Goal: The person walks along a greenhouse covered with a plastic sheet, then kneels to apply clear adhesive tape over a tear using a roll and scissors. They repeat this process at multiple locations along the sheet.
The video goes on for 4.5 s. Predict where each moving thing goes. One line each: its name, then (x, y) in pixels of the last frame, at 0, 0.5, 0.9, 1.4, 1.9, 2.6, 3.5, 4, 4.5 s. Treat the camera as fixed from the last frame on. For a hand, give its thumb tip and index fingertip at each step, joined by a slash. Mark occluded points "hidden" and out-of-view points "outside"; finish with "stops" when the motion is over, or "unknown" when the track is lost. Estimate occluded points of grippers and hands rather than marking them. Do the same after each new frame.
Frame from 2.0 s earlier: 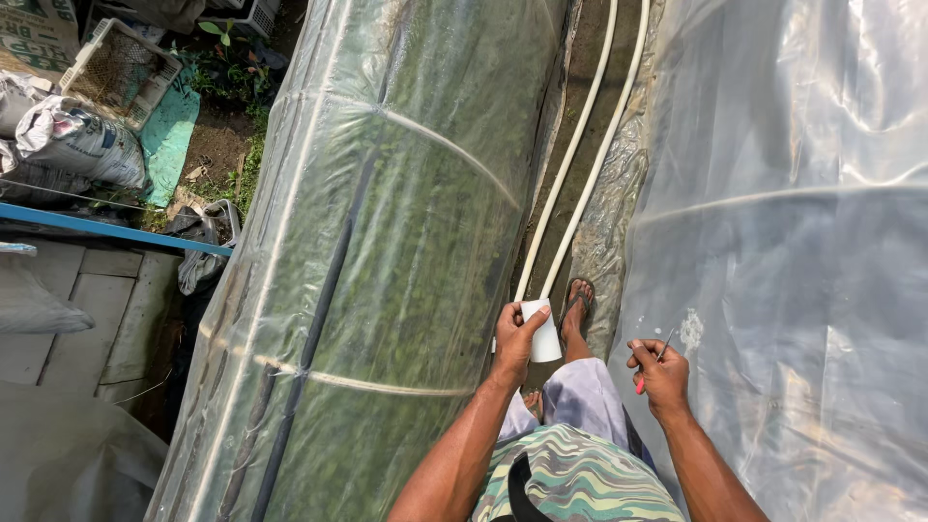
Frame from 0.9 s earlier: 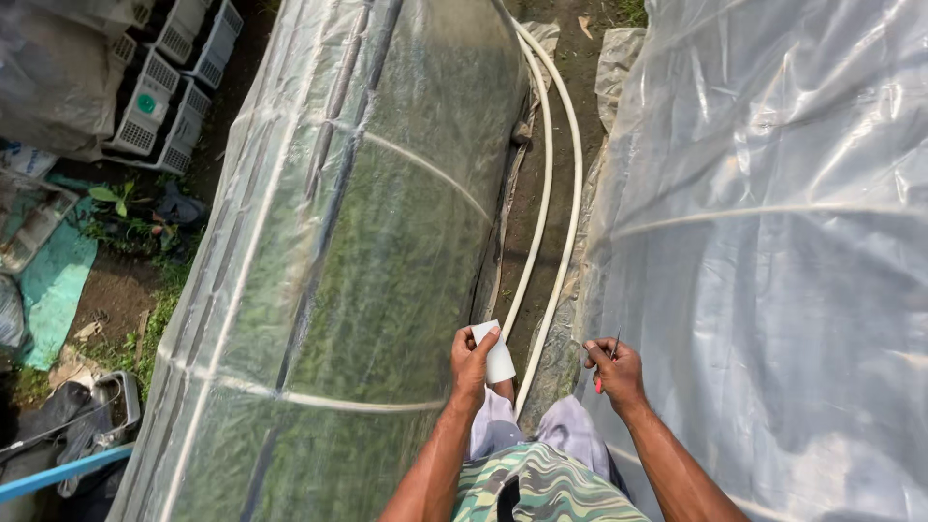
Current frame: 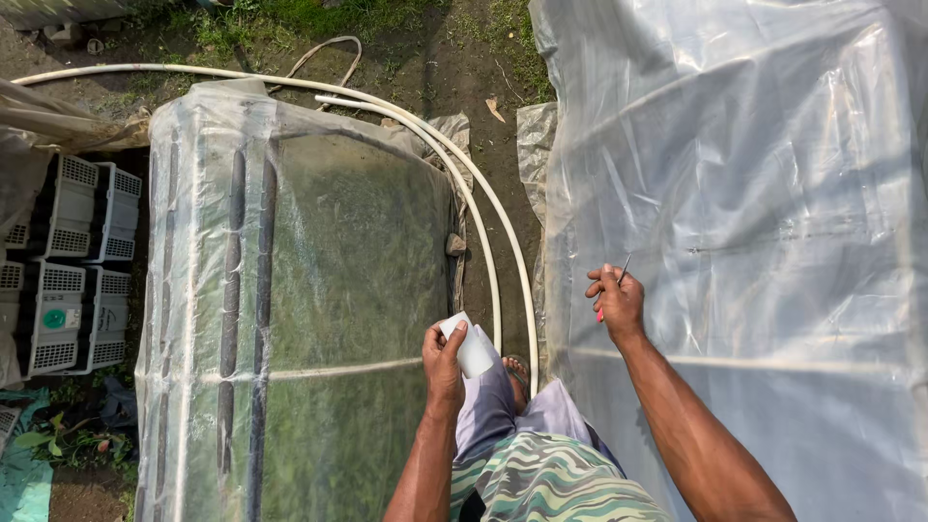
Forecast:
white tape roll: (468, 345) (470, 175) (461, 68) outside outside outside outside outside outside
small red-handled scissors: (613, 289) (612, 192) (613, 125) outside outside outside outside outside hidden
left hand: (461, 325)/(454, 321) (467, 153)/(461, 160) (461, 44)/(453, 57) outside outside outside outside outside outside
right hand: (606, 266)/(591, 277) (607, 173)/(594, 188) (600, 119)/(598, 122) outside outside outside outside outside outside

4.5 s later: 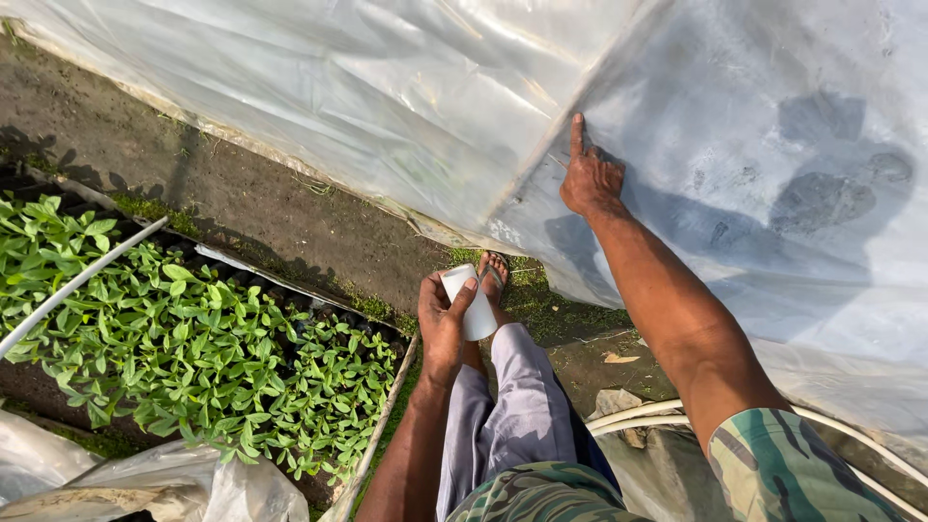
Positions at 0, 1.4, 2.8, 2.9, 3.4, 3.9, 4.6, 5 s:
white tape roll: (470, 302) (551, 218) (282, 226) (232, 237) (119, 269) outside outside outside
small red-handled scissors: hidden (646, 48) (461, 96) (399, 145) (322, 122) (186, 64) outside outside
left hand: (471, 285)/(456, 276) (560, 191)/(537, 188) (270, 198)/(273, 194) (217, 207)/(220, 202) (87, 248)/(104, 248) outside outside outside
right hand: (573, 179)/(583, 115) (643, 71)/outside (456, 112)/(452, 78) (391, 156)/(391, 130) (305, 128)/(317, 143) (172, 72)/(186, 95) outside outside

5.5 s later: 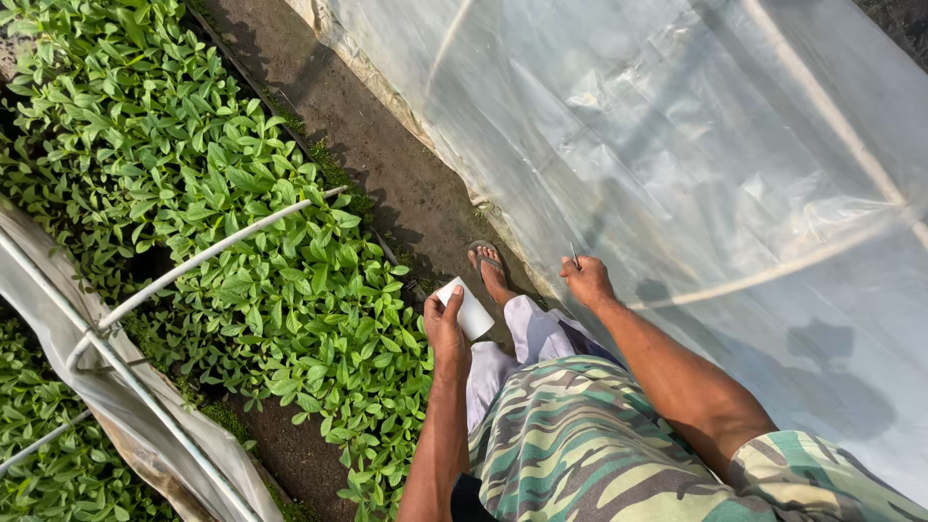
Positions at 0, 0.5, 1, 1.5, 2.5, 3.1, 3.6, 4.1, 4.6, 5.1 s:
white tape roll: (465, 309) (457, 176) (553, 146) (584, 131) (526, 121) (527, 122) (533, 121) (510, 115) (525, 119) (501, 123)
small red-handled scissors: (576, 260) (607, 191) (683, 133) (678, 127) (635, 74) (635, 79) (630, 78) (556, 179) (557, 293) (533, 300)
left hand: (455, 290)/(451, 288) (459, 152)/(454, 153) (568, 130)/(554, 131) (601, 115)/(582, 121) (535, 107)/(524, 105) (536, 108)/(525, 107) (543, 105)/(532, 106) (518, 97)/(507, 100) (536, 102)/(526, 106) (513, 107)/(505, 108)
right hand: (564, 262)/(564, 278) (593, 187)/(612, 175) (674, 140)/(710, 125) (668, 139)/(713, 119) (627, 74)/(636, 76) (625, 75)/(631, 76) (616, 75)/(623, 74) (545, 171)/(549, 176) (538, 283)/(540, 301) (520, 292)/(520, 302)

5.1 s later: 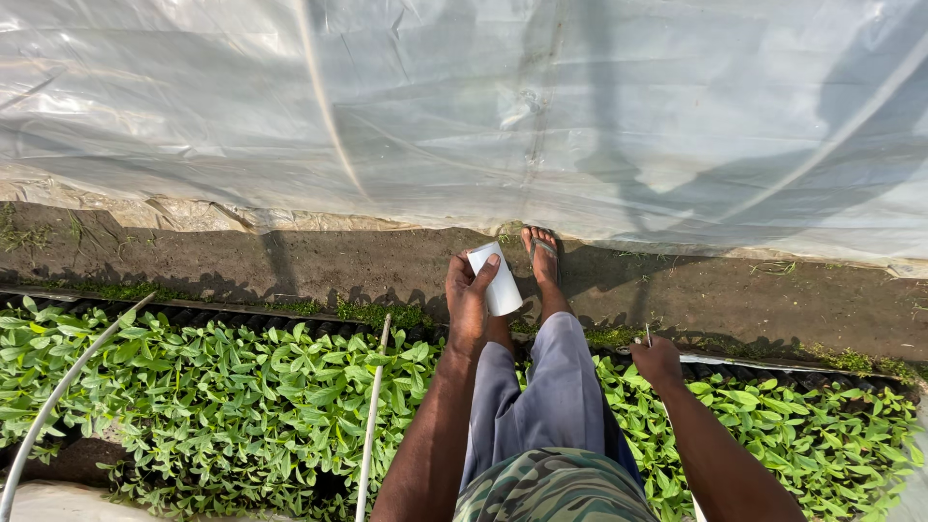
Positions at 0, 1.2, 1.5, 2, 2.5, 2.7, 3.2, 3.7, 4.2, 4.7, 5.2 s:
white tape roll: (494, 278) (499, 249) (504, 241) (497, 233) (445, 278) (419, 305) (304, 346) (212, 367) (300, 332) (419, 289) (469, 217)
small red-handled scissors: (648, 338) (634, 299) (636, 293) (620, 283) (577, 264) (557, 262) (449, 302) (369, 328) hidden hidden hidden
left hand: (493, 260)/(483, 255) (495, 232)/(489, 230) (501, 223)/(494, 221) (492, 211)/(485, 211) (433, 258)/(429, 256) (402, 291)/(401, 287) (283, 330)/(292, 323) (190, 354)/(200, 347) (287, 314)/(295, 305) (417, 269)/(414, 265) (472, 196)/(465, 191)
right hand: (630, 342)/(638, 347) (627, 307)/(621, 299) (626, 299)/(630, 301) (614, 296)/(615, 295) (574, 271)/(576, 270) (562, 281)/(560, 279) (441, 311)/(452, 323) (376, 344)/(376, 342) (461, 332)/(471, 333) (572, 351)/(581, 349) (585, 325)/(596, 320)

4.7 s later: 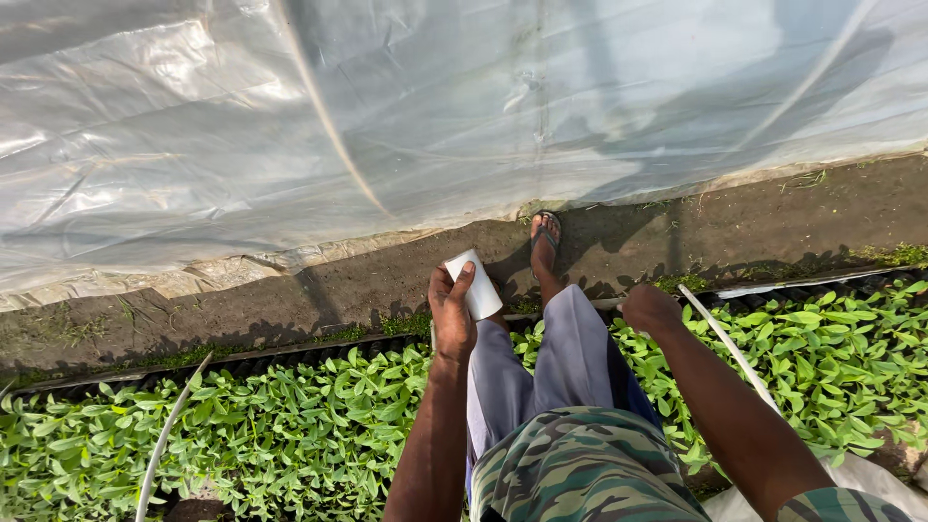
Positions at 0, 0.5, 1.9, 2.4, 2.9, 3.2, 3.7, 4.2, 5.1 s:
white tape roll: (474, 286) (503, 207) (455, 91) (459, 84) (480, 100) (494, 115) (502, 129) (510, 126) (497, 100)
small red-handled scissors: hidden hidden (554, 48) (534, 120) (624, 170) (582, 165) (541, 131) (552, 119) (558, 92)
left hand: (468, 267)/(462, 264) (502, 186)/(492, 183) (450, 79)/(445, 61) (455, 76)/(447, 60) (473, 94)/(470, 73) (483, 110)/(488, 88) (497, 126)/(497, 100) (509, 130)/(509, 98) (512, 96)/(478, 78)
right hand: (625, 311)/(633, 306) (631, 283)/(640, 276) (539, 46)/(523, 4) (537, 125)/(523, 124) (601, 182)/(620, 169) (557, 171)/(560, 145) (509, 123)/(512, 113) (521, 109)/(524, 108) (530, 78)/(533, 76)

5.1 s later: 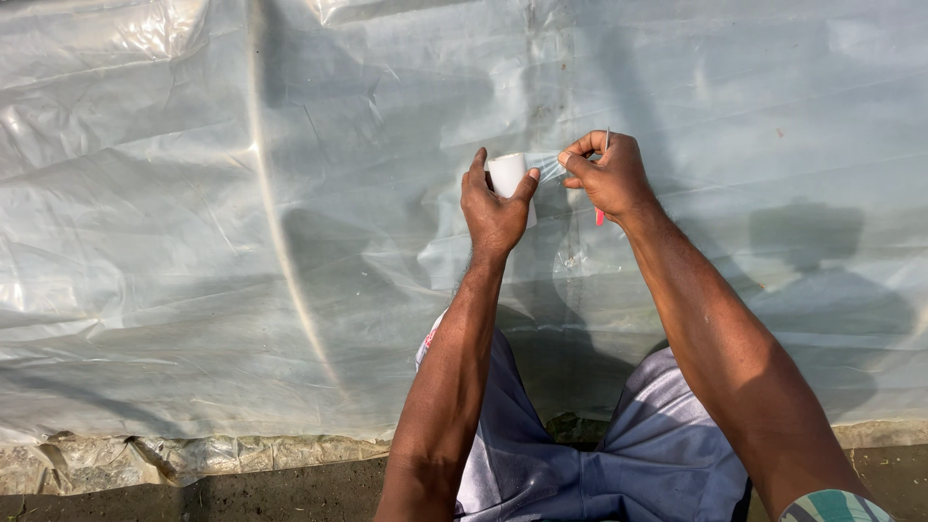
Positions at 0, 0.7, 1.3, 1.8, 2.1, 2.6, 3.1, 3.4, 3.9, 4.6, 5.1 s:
white tape roll: (512, 186) (566, 150) (565, 136) (572, 132) (568, 131) (569, 130) (565, 133) (566, 132) (565, 134) (564, 138) (565, 142)
small red-handled scissors: (603, 180) (559, 86) hidden hidden hidden hidden hidden hidden hidden (620, 90) (675, 100)
left hand: (534, 172)/(487, 155) (548, 134)/(535, 146) (550, 119)/(531, 146) (553, 114)/(537, 143) (552, 115)/(536, 144) (551, 115)/(535, 144) (548, 117)/(533, 145) (549, 119)/(534, 145) (548, 119)/(532, 145) (549, 129)/(533, 147) (548, 134)/(530, 146)
right hand: (561, 153)/(565, 158) (542, 112)/(553, 98) (547, 108)/(551, 89) (548, 106)/(558, 87) (549, 110)/(556, 86) (551, 101)/(557, 65) (539, 102)/(552, 73) (541, 99)/(559, 74) (546, 92)/(569, 71) (602, 83)/(601, 64) (665, 99)/(673, 62)

